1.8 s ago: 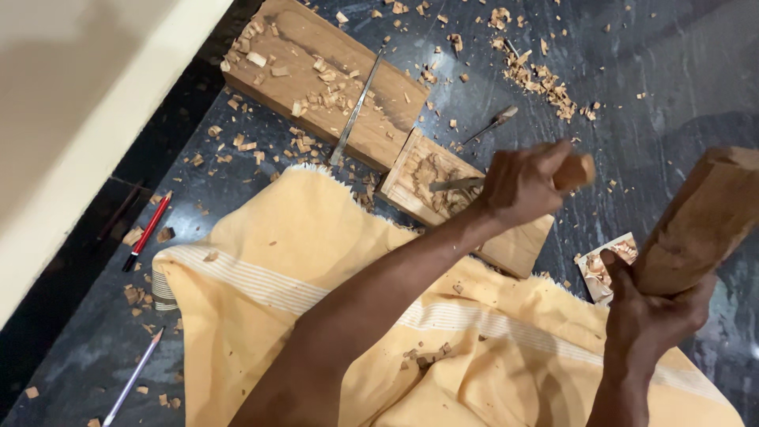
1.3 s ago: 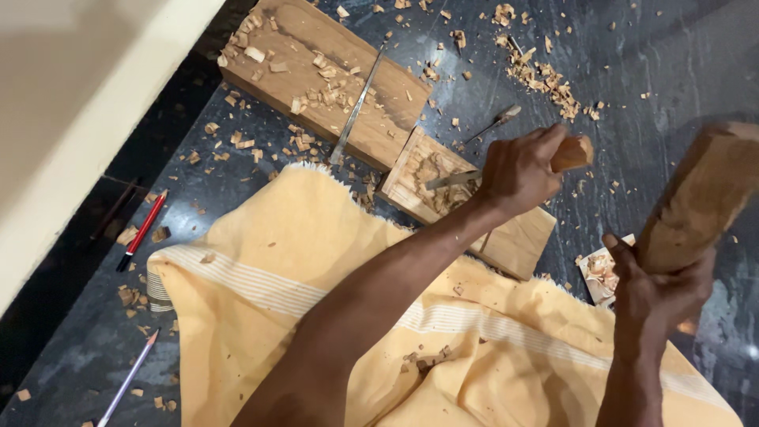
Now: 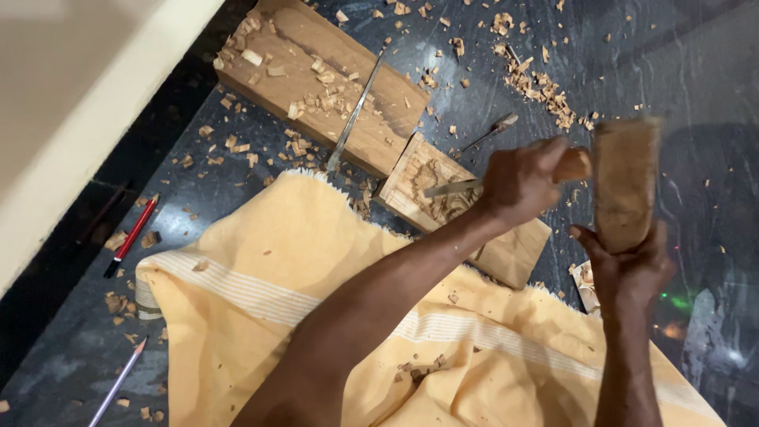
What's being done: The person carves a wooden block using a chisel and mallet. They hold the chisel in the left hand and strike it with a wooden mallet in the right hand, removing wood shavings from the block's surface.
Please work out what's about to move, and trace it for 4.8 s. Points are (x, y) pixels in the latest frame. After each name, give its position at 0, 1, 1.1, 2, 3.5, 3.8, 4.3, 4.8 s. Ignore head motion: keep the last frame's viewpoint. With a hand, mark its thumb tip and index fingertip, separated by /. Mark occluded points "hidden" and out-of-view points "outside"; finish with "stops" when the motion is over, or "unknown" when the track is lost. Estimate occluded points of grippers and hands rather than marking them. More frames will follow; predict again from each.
wood-handled chisel: (512, 177) (513, 176) (513, 175) (508, 166) (507, 174) (504, 171) (398, 89) (404, 107)
rectangular wooden mallet: (625, 192) (691, 204) (695, 196) (619, 146) (675, 181) (615, 173) (555, 220) (531, 218)
left hand: (553, 173)/(560, 151) (560, 178)/(564, 149) (557, 177)/(561, 148) (546, 156)/(549, 135) (553, 176)/(552, 148) (557, 166)/(559, 147) (440, 42)/(414, 29) (423, 55)/(411, 55)
right hand: (581, 225)/(630, 220) (611, 233)/(674, 222) (611, 230)/(673, 216) (593, 195)/(644, 171) (588, 221)/(638, 204) (580, 219)/(633, 203) (520, 250)/(533, 255) (502, 246)/(519, 246)

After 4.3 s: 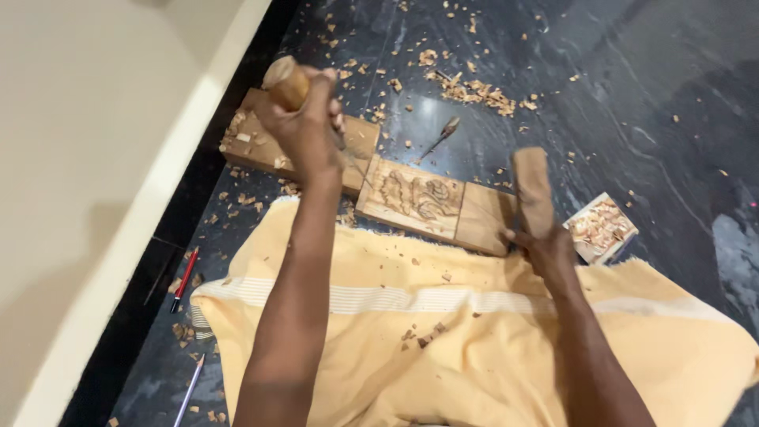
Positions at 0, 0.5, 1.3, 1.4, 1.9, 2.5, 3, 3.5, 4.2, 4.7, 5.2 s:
wood-handled chisel: (318, 121) (337, 133) (326, 133) (327, 132) (321, 131) (325, 136) (326, 140) (325, 150) (357, 124) (348, 120) (348, 121)
rectangular wooden mallet: (535, 199) (516, 203) (527, 208) (527, 208) (528, 211) (526, 210) (521, 212) (522, 212) (521, 213) (521, 211) (518, 208)
left hand: (335, 80)/(317, 77) (337, 92)/(330, 94) (308, 82)/(311, 92) (301, 81)/(306, 91) (288, 86)/(290, 93) (279, 97)/(293, 109) (282, 101)/(292, 113) (302, 101)/(307, 111) (330, 66)/(342, 83) (292, 59)/(328, 77) (306, 57)/(330, 78)

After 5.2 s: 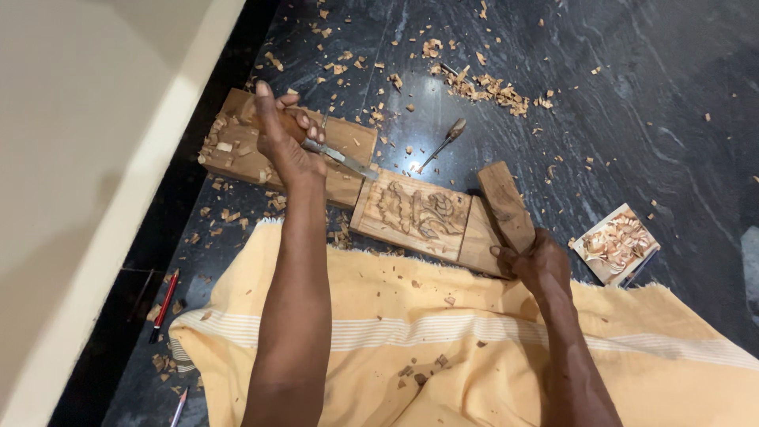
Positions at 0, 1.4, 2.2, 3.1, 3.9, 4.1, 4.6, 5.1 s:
wood-handled chisel: (312, 145) (305, 162) (355, 130) (375, 142) (392, 146) (398, 152) (394, 147) (412, 148)
rectangular wooden mallet: (508, 211) (560, 221) (542, 215) (555, 215) (630, 193) (651, 131) (438, 47) (426, 45)
carved wooden block: (433, 222) (447, 221) (438, 223) (443, 226) (450, 224) stops
left hand: (258, 88)/(289, 103) (243, 109)/(277, 120) (380, 81)/(367, 87) (389, 105)/(379, 102) (409, 115)/(409, 113) (415, 122)/(412, 114) (415, 117)/(411, 110) (435, 123)/(430, 116)
right hand: (493, 251)/(523, 240) (533, 242)/(547, 253) (521, 249)/(534, 243) (525, 249)/(537, 244) (567, 226)/(588, 223) (573, 173)/(619, 150) (480, 78)/(488, 47) (491, 67)/(491, 38)

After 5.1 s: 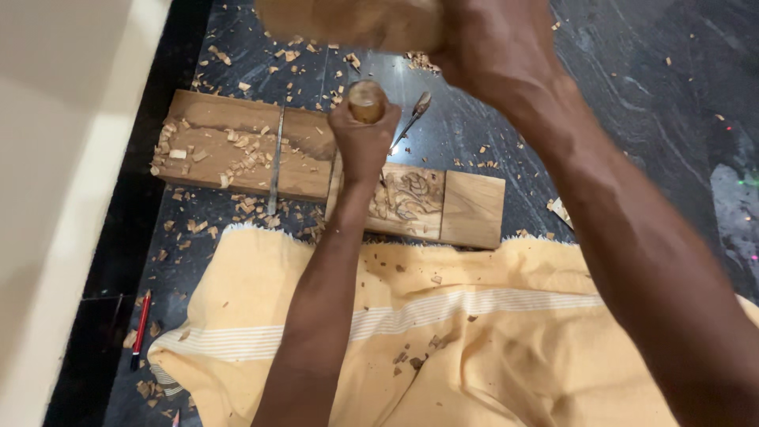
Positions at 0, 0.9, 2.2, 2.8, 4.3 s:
wood-handled chisel: (372, 133) (358, 135) (375, 140) (385, 144) (372, 148)
rectangular wooden mallet: (368, 21) (672, 107) (650, 114) (664, 112) (414, 109)
left hand: (392, 104)/(386, 97) (370, 103)/(366, 97) (395, 110)/(392, 106) (407, 115)/(408, 113) (396, 128)/(388, 124)
right hand: (439, 39)/(434, 7) (574, 166)/(639, 130) (582, 167)/(648, 158) (571, 146)/(656, 116) (477, 104)/(484, 89)

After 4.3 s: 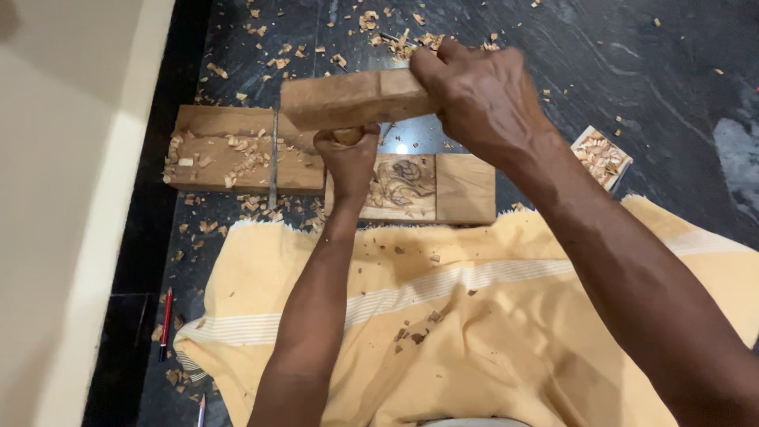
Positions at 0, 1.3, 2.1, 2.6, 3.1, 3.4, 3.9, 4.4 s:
wood-handled chisel: (350, 142) (355, 143) (337, 145) (365, 149) (379, 144) (323, 108) (411, 122) (457, 172)
rectangular wooden mallet: (374, 97) (497, 53) (511, 80) (546, 71) (461, 118) (579, 164) (574, 174) (525, 160)
left hand: (370, 120)/(362, 118) (373, 116)/(369, 111) (342, 113)/(335, 111) (388, 120)/(383, 117) (395, 121)/(391, 112) (330, 70)/(320, 52) (429, 99)/(423, 80) (504, 166)/(485, 140)
right hand: (434, 85)/(434, 69) (453, 93)/(492, 34) (470, 123)/(515, 90) (481, 102)/(534, 47) (503, 163)/(521, 128) (536, 212)/(562, 204) (527, 209)/(545, 207) (490, 201)/(506, 197)

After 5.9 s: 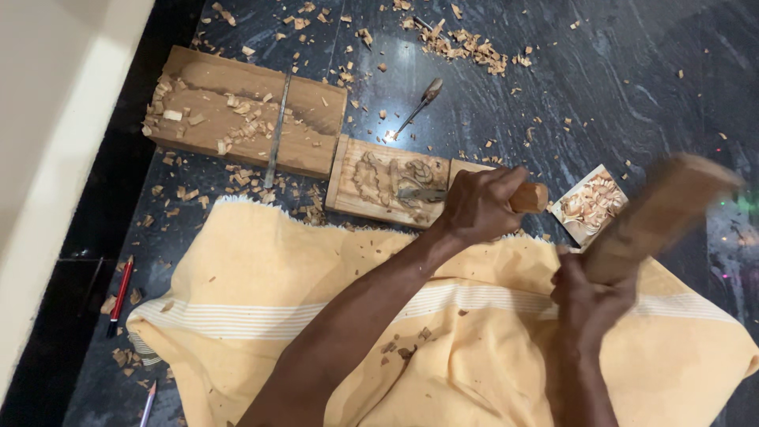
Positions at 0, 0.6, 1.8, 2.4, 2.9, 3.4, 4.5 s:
wood-handled chisel: (477, 196) (472, 195) (483, 195) (471, 187) (472, 185) (467, 173) (469, 177)
rectangular wooden mallet: (646, 228) (654, 226) (632, 201) (641, 203) (642, 201) (655, 202) (670, 207)
left hand: (516, 204)/(519, 184) (512, 200)/(512, 185) (522, 196)/(514, 187) (513, 188)/(509, 174) (511, 186)/(506, 170) (511, 172)/(506, 149) (510, 176)/(507, 159)
right hand: (557, 250)/(587, 255) (549, 252)/(575, 248) (551, 231)/(595, 216) (554, 233)/(593, 230) (555, 230)/(595, 231) (568, 228)/(606, 226) (584, 225)/(626, 224)

